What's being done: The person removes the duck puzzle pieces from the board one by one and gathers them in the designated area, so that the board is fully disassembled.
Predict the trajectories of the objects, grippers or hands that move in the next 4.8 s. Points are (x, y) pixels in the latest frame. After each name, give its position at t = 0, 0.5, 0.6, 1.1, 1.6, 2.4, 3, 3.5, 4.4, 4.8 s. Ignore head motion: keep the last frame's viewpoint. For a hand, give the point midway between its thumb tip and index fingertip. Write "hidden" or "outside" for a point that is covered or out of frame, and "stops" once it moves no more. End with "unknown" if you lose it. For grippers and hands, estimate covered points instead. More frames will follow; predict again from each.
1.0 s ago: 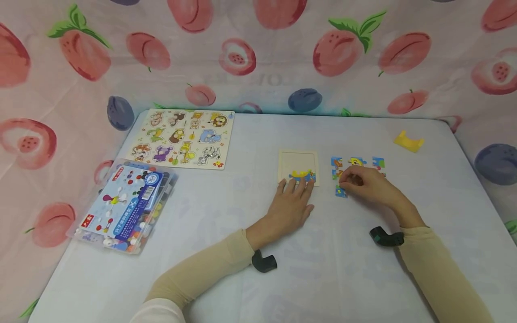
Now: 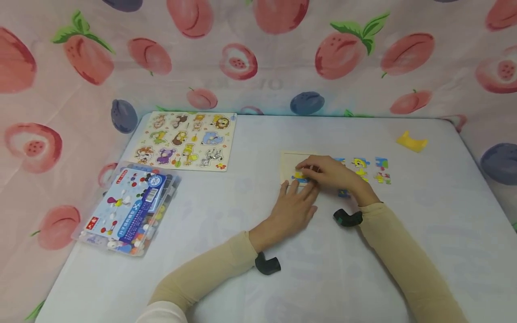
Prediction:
yellow and blue edge puzzle piece: (301, 177) (300, 176) (300, 176) (300, 176) (302, 174) (336, 177) (362, 190) (366, 196) hidden hidden
right hand: (301, 171) (301, 172) (300, 172) (300, 172) (302, 171) (335, 173) (358, 188) (355, 186) (314, 175) (316, 171)

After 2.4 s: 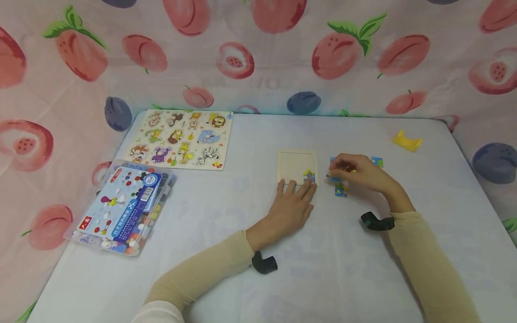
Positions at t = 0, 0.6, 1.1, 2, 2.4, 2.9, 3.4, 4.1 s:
yellow and blue edge puzzle piece: (333, 176) (358, 189) (362, 195) hidden hidden (362, 194) stops
blue and yellow corner puzzle piece: (309, 176) (309, 176) (309, 176) (308, 176) (309, 176) (332, 175) (363, 176) (381, 192)
right hand: (332, 172) (354, 187) (351, 185) (310, 174) (312, 170) (334, 168) (361, 175) (381, 186)

